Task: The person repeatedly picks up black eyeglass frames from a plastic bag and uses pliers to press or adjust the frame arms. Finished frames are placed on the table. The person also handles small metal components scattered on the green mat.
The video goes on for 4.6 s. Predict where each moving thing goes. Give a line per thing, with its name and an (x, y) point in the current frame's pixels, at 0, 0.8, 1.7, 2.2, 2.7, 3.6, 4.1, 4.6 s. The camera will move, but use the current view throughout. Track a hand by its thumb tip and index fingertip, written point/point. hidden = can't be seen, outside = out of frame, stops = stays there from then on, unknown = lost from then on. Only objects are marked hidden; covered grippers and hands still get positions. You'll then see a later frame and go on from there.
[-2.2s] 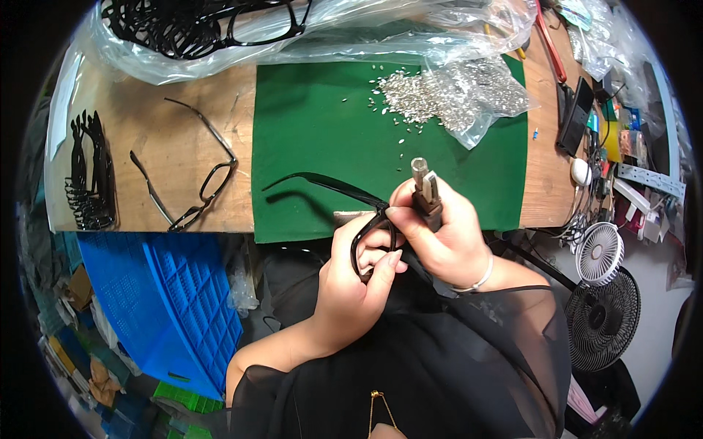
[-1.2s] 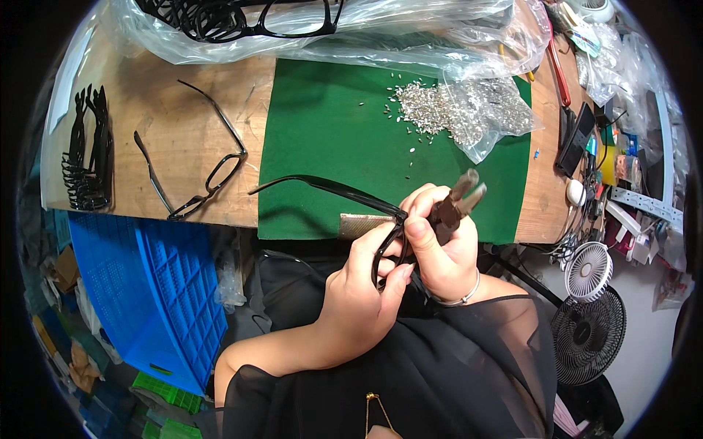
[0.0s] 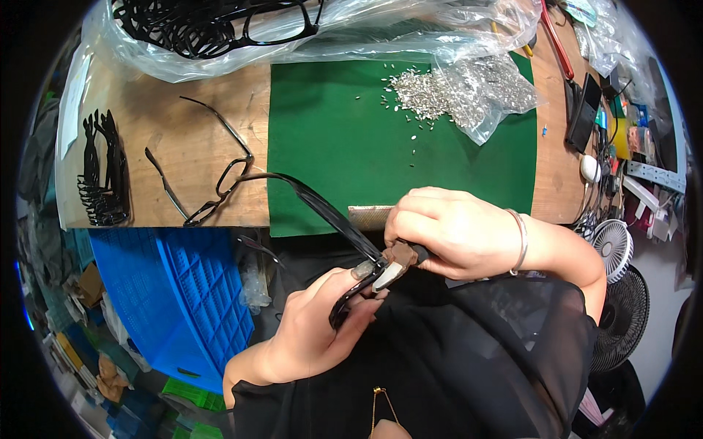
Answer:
metal pliers with dark handles: (400, 257) (416, 194) (425, 205) (425, 160) (422, 162) (444, 176) (442, 192) (443, 185)
black eyeglass frame: (360, 277) (225, 178) (216, 187) stops
black eyeglass frame: (241, 29) (241, 29) (279, 211) (350, 162) (348, 164) (365, 151) (367, 145) (368, 137)
left hand: (373, 307)/(373, 270) (248, 199)/(234, 165) (209, 170)/(216, 157) (384, 249)/(332, 181) (387, 256)/(322, 165) (413, 228)/(344, 162) (414, 231)/(339, 156) (416, 236)/(336, 140)
right hand: (412, 257)/(401, 239) (404, 210)/(406, 193) (432, 214)/(428, 197) (431, 177)/(433, 164) (424, 179)/(425, 168) (411, 222)/(409, 204) (412, 220)/(402, 205) (414, 219)/(413, 215)

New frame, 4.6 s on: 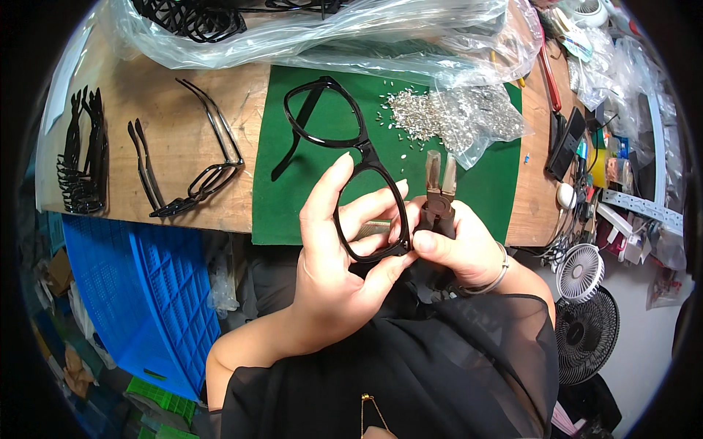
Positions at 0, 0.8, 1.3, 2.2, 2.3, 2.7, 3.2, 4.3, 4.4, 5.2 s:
metal pliers with dark handles: (437, 207) (426, 220) (395, 264) (413, 174) (403, 167) (409, 172) (412, 168) (431, 192) (432, 192) (389, 265)
black eyeglass frame: (367, 154) (362, 163) (345, 169) (338, 231) (348, 230) (364, 221) (372, 219) (386, 224) (387, 225) (353, 274)
left hand: (406, 254)/(341, 155) (392, 266)/(335, 167) (373, 276)/(319, 168) (355, 291)/(330, 230) (367, 291)/(330, 215) (365, 275)/(365, 256) (381, 259)/(367, 215) (395, 279)/(380, 223) (395, 280)/(381, 223) (355, 319)/(359, 279)
right hand: (408, 238)/(405, 234) (404, 261)/(395, 249) (390, 291)/(402, 267) (418, 190)/(423, 176) (413, 179)/(414, 167) (415, 181)/(415, 171) (408, 184)/(414, 173) (397, 214)/(396, 205) (398, 215)/(396, 205) (389, 273)/(385, 254)

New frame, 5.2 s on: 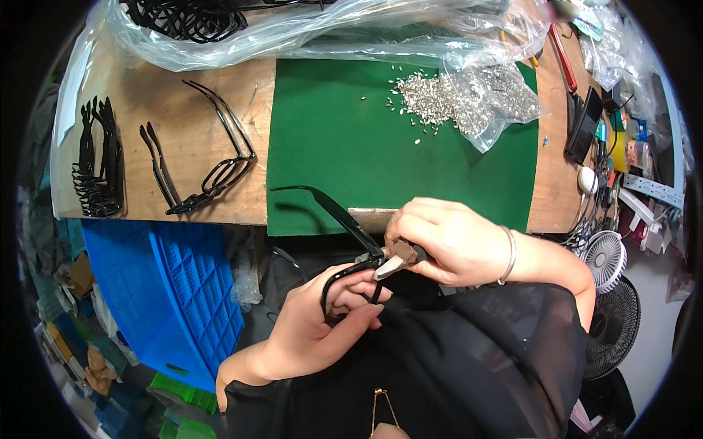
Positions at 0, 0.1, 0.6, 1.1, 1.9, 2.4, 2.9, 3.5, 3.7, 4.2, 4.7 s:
metal pliers with dark handles: (403, 254) (395, 260) (394, 234) (405, 181) (409, 170) (440, 146) (419, 156) (457, 201) (452, 179) (429, 228) (407, 247)
black eyeglass frame: (367, 263) (361, 278) (349, 252) (219, 174) (205, 179) stops
black eyeglass frame: hidden hidden hidden hidden (100, 30) (352, 167) (347, 177) (363, 148) (362, 147) (361, 145) (366, 158)
left hand: (368, 310)/(372, 269) (363, 310)/(367, 273) (348, 282)/(347, 249) (228, 185)/(212, 158) unknown
right hand: (404, 262)/(399, 243) (399, 261)/(396, 243) (393, 247)/(397, 222) (397, 207)/(402, 189) (417, 183)/(415, 150) (434, 161)/(438, 143) (423, 170)/(426, 157) (416, 220)/(424, 209) (415, 212)/(417, 204) (417, 259)/(415, 244) (407, 267)/(421, 245)

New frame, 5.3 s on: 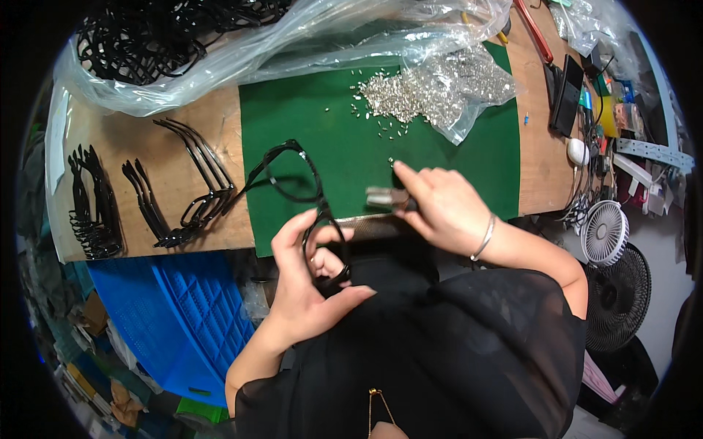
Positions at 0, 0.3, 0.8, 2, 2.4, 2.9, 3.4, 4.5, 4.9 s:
metal pliers with dark handles: (398, 199) (403, 152) (405, 176) (386, 260) (387, 265) (390, 218) (398, 197) (404, 163) (394, 161)
black eyeglass frame: (323, 209) (341, 218) (357, 217) (344, 268) (357, 292) (275, 226) (206, 204) (180, 218) (180, 218)
black eyeglass frame: hidden hidden hidden hidden hidden hidden hidden (296, 189) (315, 186)
left hand: (356, 279)/(313, 208) (366, 281)/(309, 206) (372, 257)/(355, 223) (356, 315)/(354, 273) (352, 306)/(360, 285) (286, 256)/(279, 229) (207, 217)/(192, 192) (335, 272)/(281, 212) (358, 269)/(269, 192)
right hand: (405, 207)/(406, 164) (408, 163)/(409, 153) (394, 193)/(399, 179) (389, 274)/(385, 256) (389, 261)/(384, 248) (385, 239)/(388, 215) (388, 217)/(392, 198) (407, 180)/(408, 164) (404, 174)/(404, 162)

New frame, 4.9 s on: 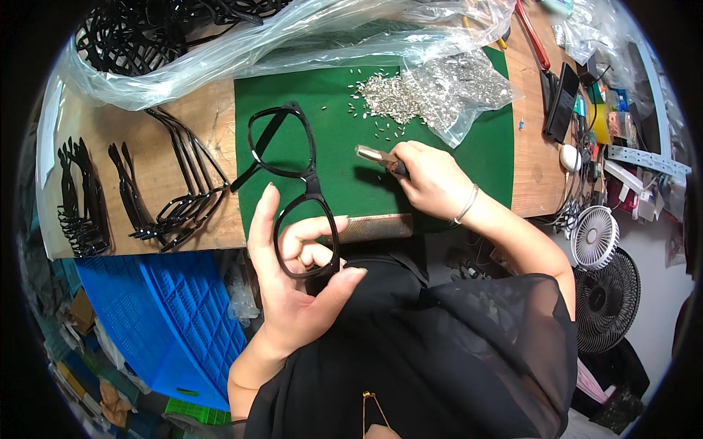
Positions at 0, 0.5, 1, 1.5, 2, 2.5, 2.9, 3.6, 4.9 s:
metal pliers with dark handles: (390, 162) (405, 178) (405, 195) (412, 210) (413, 211) (408, 214) (401, 212) (387, 259) (385, 188)
black eyeglass frame: (312, 185) (308, 169) (313, 170) (310, 170) (306, 165) (312, 159) (316, 161) (324, 174) (349, 220)
left hand: (354, 271)/(264, 190) (372, 248)/(292, 180) (382, 246)/(294, 191) (387, 245)/(292, 191) (382, 244)/(286, 190) (378, 250)/(286, 175) (382, 248)/(286, 178) (366, 272)/(292, 177) (358, 261)/(351, 242)
right hand: (400, 176)/(400, 163) (395, 199)/(401, 188) (374, 237)/(373, 218) (379, 244)/(365, 211) (377, 241)/(368, 218) (377, 241)/(360, 227) (372, 245)/(359, 227) (389, 283)/(396, 259) (386, 200)/(386, 185)

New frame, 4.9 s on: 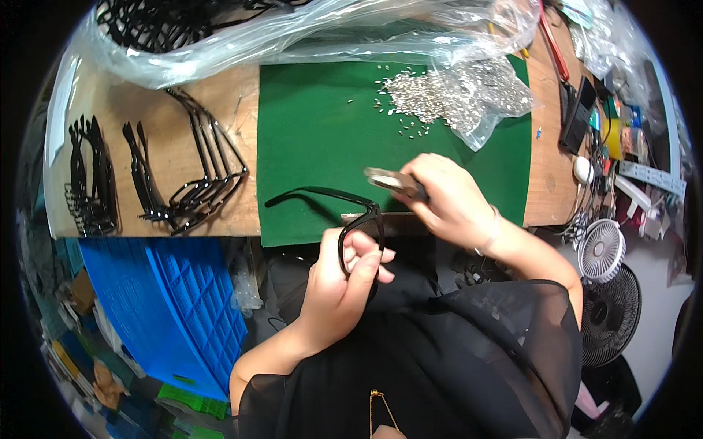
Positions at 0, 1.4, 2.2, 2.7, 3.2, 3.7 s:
metal pliers with dark handles: (405, 185) (418, 247) (398, 262) (400, 209) (403, 202) (396, 195)
black eyeglass frame: (211, 213) (211, 213) (211, 213) (211, 212) (211, 211) (117, 196)
black eyeglass frame: (369, 215) (366, 249) (363, 274) (202, 190) (205, 196) (113, 188)
left hand: (376, 257)/(369, 237) (375, 307)/(371, 254) (375, 302)/(369, 260) (212, 194)/(221, 187) (216, 209)/(196, 173) (101, 202)/(100, 185)
right hand: (405, 197)/(407, 183) (406, 266)/(408, 245) (399, 256)/(403, 240) (396, 220)/(394, 202) (399, 214)/(399, 198) (394, 210)/(395, 191)

